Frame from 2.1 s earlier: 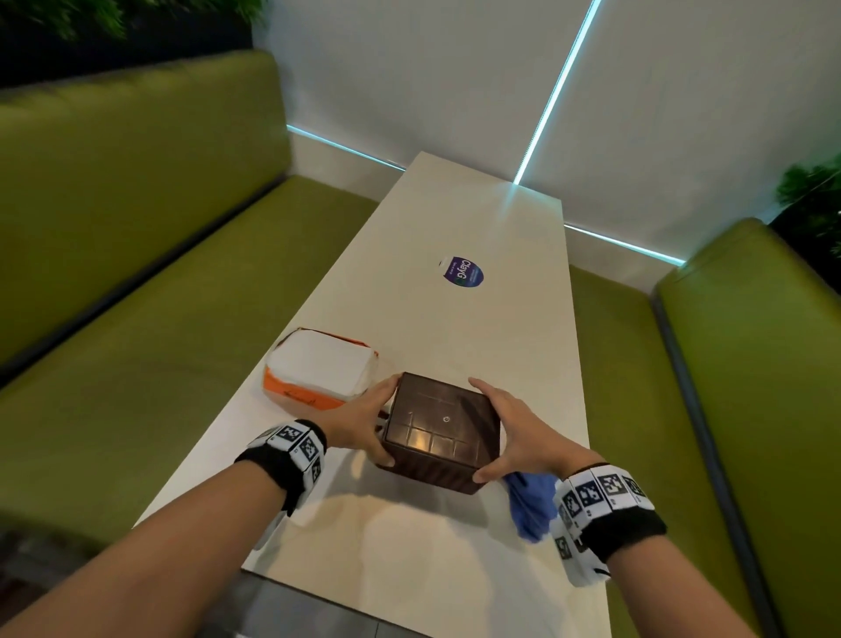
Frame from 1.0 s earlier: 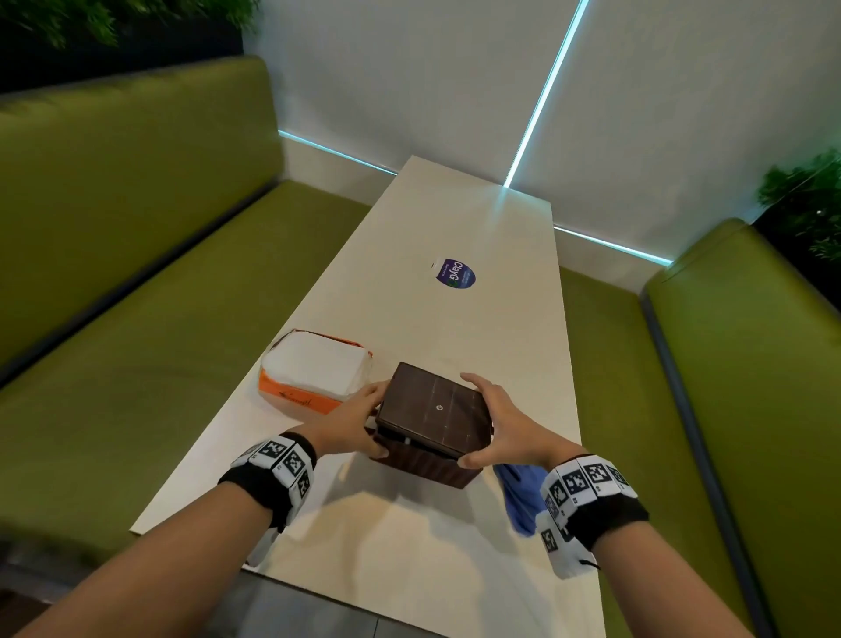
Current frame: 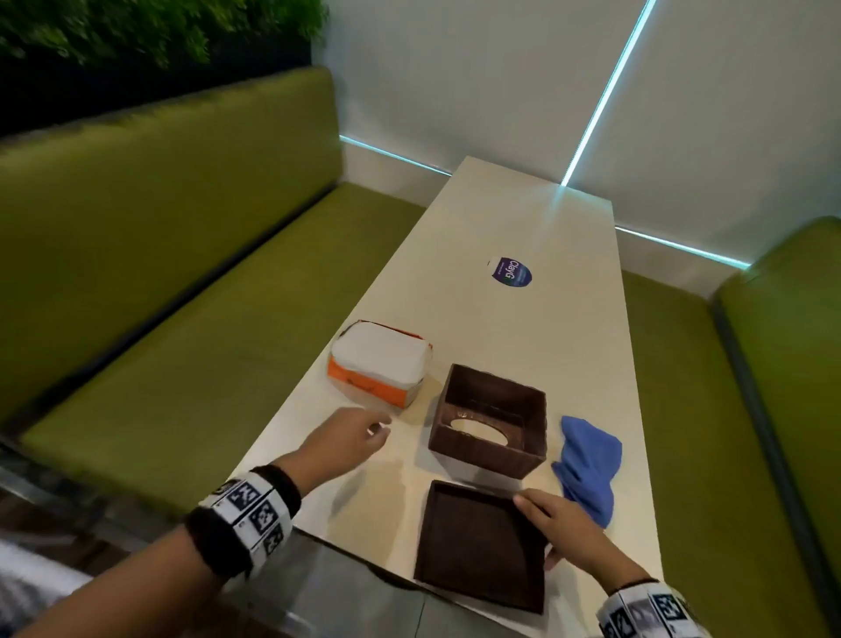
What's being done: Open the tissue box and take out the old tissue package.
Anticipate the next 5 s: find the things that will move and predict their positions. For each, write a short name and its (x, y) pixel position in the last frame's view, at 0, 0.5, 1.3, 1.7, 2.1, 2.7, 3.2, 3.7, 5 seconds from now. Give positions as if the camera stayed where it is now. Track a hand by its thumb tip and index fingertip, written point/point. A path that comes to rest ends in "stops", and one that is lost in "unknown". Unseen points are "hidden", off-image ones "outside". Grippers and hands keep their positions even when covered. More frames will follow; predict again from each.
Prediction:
stack of white tissues: (381, 353) (381, 353) (388, 366) (378, 363) (379, 335) (494, 363) (499, 410) (481, 412) (494, 400)
left hand: (388, 430)/(394, 425) (376, 341)/(390, 334) (382, 387)/(389, 351) (366, 383)/(381, 345) (371, 335)/(376, 291) (459, 337)/(449, 305) (469, 408)/(472, 394) (460, 387)/(479, 377) (363, 399)/(379, 371)
right hand: (513, 495)/(504, 505) (510, 509)/(515, 503) (392, 379)/(404, 351) (389, 384)/(400, 369) (407, 342)/(415, 332) (530, 365)/(524, 364) (521, 420)/(530, 404) (495, 408)/(502, 404) (373, 399)/(395, 376)

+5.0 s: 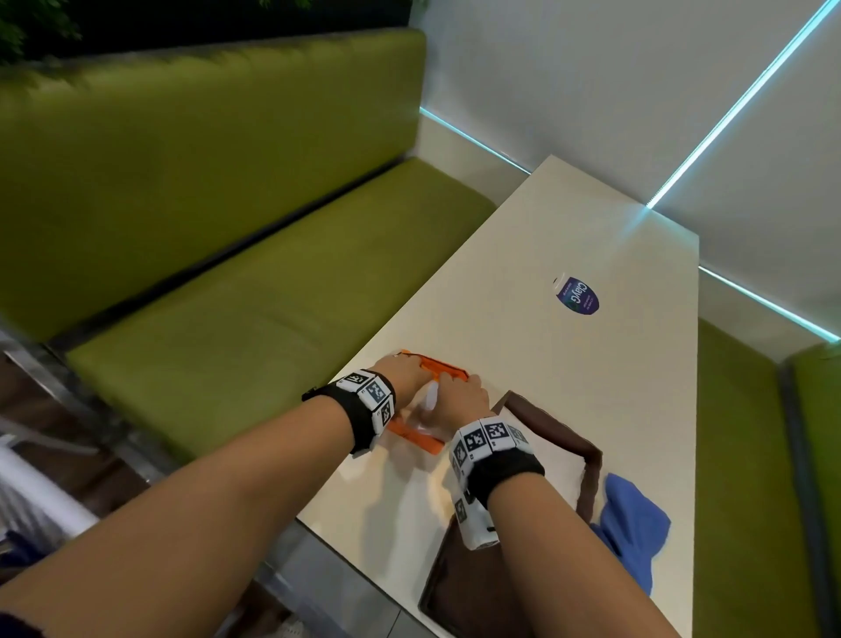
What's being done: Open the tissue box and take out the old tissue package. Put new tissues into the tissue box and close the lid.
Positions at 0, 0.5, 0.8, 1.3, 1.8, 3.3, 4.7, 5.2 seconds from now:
orange tissue package: (426, 408) (426, 408) (406, 414) (416, 400) (418, 390) (394, 373) stops
stack of white tissues: (428, 397) (423, 396) (427, 385) (450, 349) (452, 339) (560, 378) (558, 458) (558, 469)
left hand: (403, 408)/(424, 379) (405, 399)/(414, 381) (410, 404)/(419, 382) (426, 367)/(442, 315) (426, 356)/(438, 290) (513, 343)/(521, 336) (502, 444)/(524, 422) (501, 442)/(524, 425)
right hand: (413, 409)/(439, 388) (416, 413)/(440, 404) (428, 411)/(446, 389) (451, 382)/(474, 366) (460, 371)/(481, 356) (620, 388)/(547, 378) (564, 466)/(590, 449) (584, 486)/(579, 448)

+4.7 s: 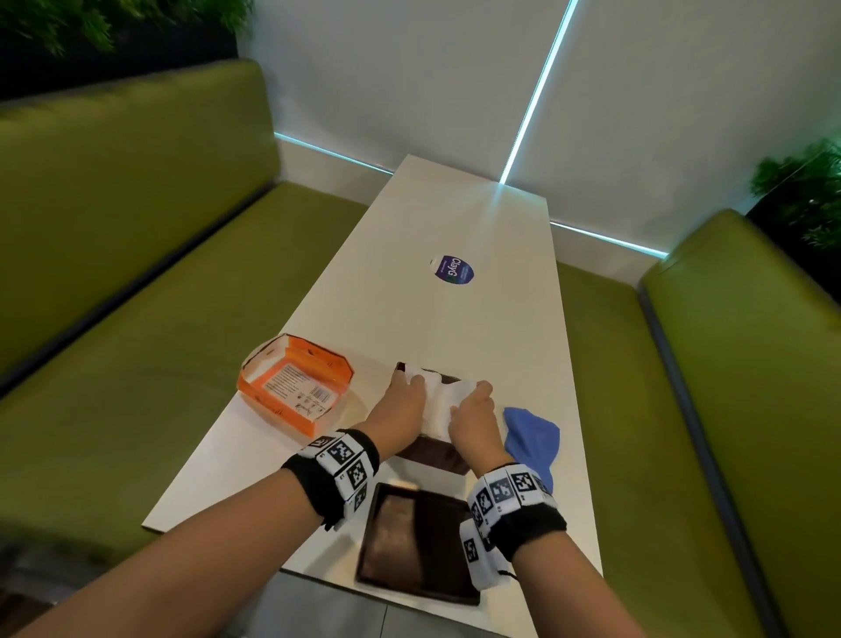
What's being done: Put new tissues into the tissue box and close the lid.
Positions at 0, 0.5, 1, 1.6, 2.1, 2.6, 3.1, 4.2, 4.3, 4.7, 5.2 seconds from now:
brown woven tissue box: (438, 428) (438, 428) (438, 428) (438, 428) (438, 428) (438, 428) (438, 428) (432, 441) stops
flat brown tissue box lid: (418, 543) (418, 543) (418, 543) (418, 547) (417, 474) (441, 409) (437, 407) (438, 404) (437, 405) (435, 409) (432, 414)
left hand: (399, 409)/(416, 385) (400, 409)/(418, 388) (412, 396)/(419, 376) (373, 616)/(403, 534) (373, 431)/(384, 422) (410, 379)/(401, 359) (403, 374)/(402, 351) (409, 368)/(404, 354) (407, 369)/(403, 358) (405, 374)/(397, 366) (404, 375)/(408, 385)
right hand: (457, 411)/(476, 390) (476, 420)/(466, 392) (465, 415)/(466, 393) outside/(426, 607) (457, 482)/(462, 467) (474, 403)/(490, 401) (480, 401)/(503, 393) (469, 393)/(491, 398) (465, 396)/(492, 399) (461, 397)/(474, 386) (458, 398)/(449, 417)

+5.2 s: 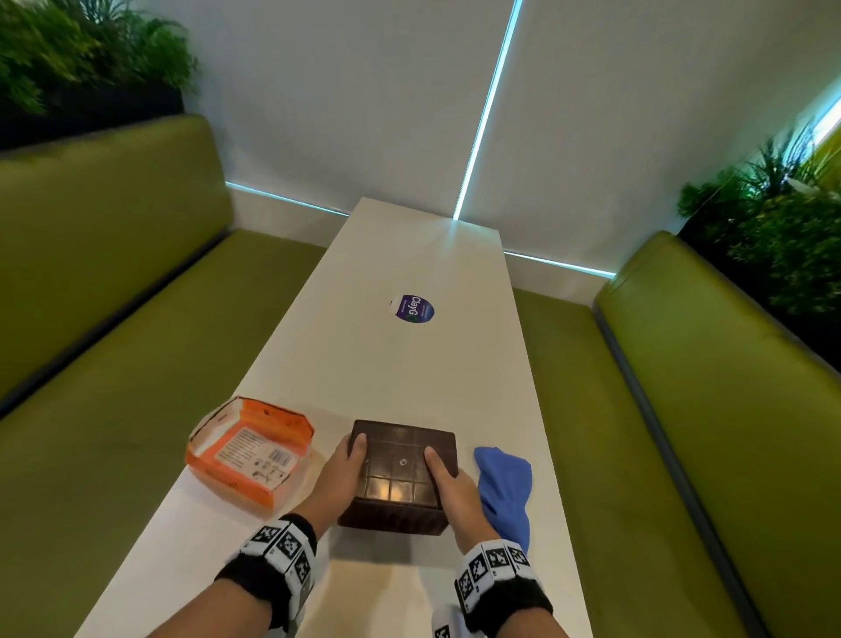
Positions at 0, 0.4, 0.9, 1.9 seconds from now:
brown woven tissue box: (396, 506) (386, 521) (372, 542) (380, 525)
flat brown tissue box lid: (401, 464) (397, 469) (395, 486) hidden
left hand: (367, 429)/(373, 438) (369, 437)/(356, 428) (377, 457)/(361, 439) (373, 517)/(345, 445)
right hand: (423, 448)/(417, 468) (444, 454)/(427, 455) (431, 449)/(434, 457) (432, 483)/(425, 458)

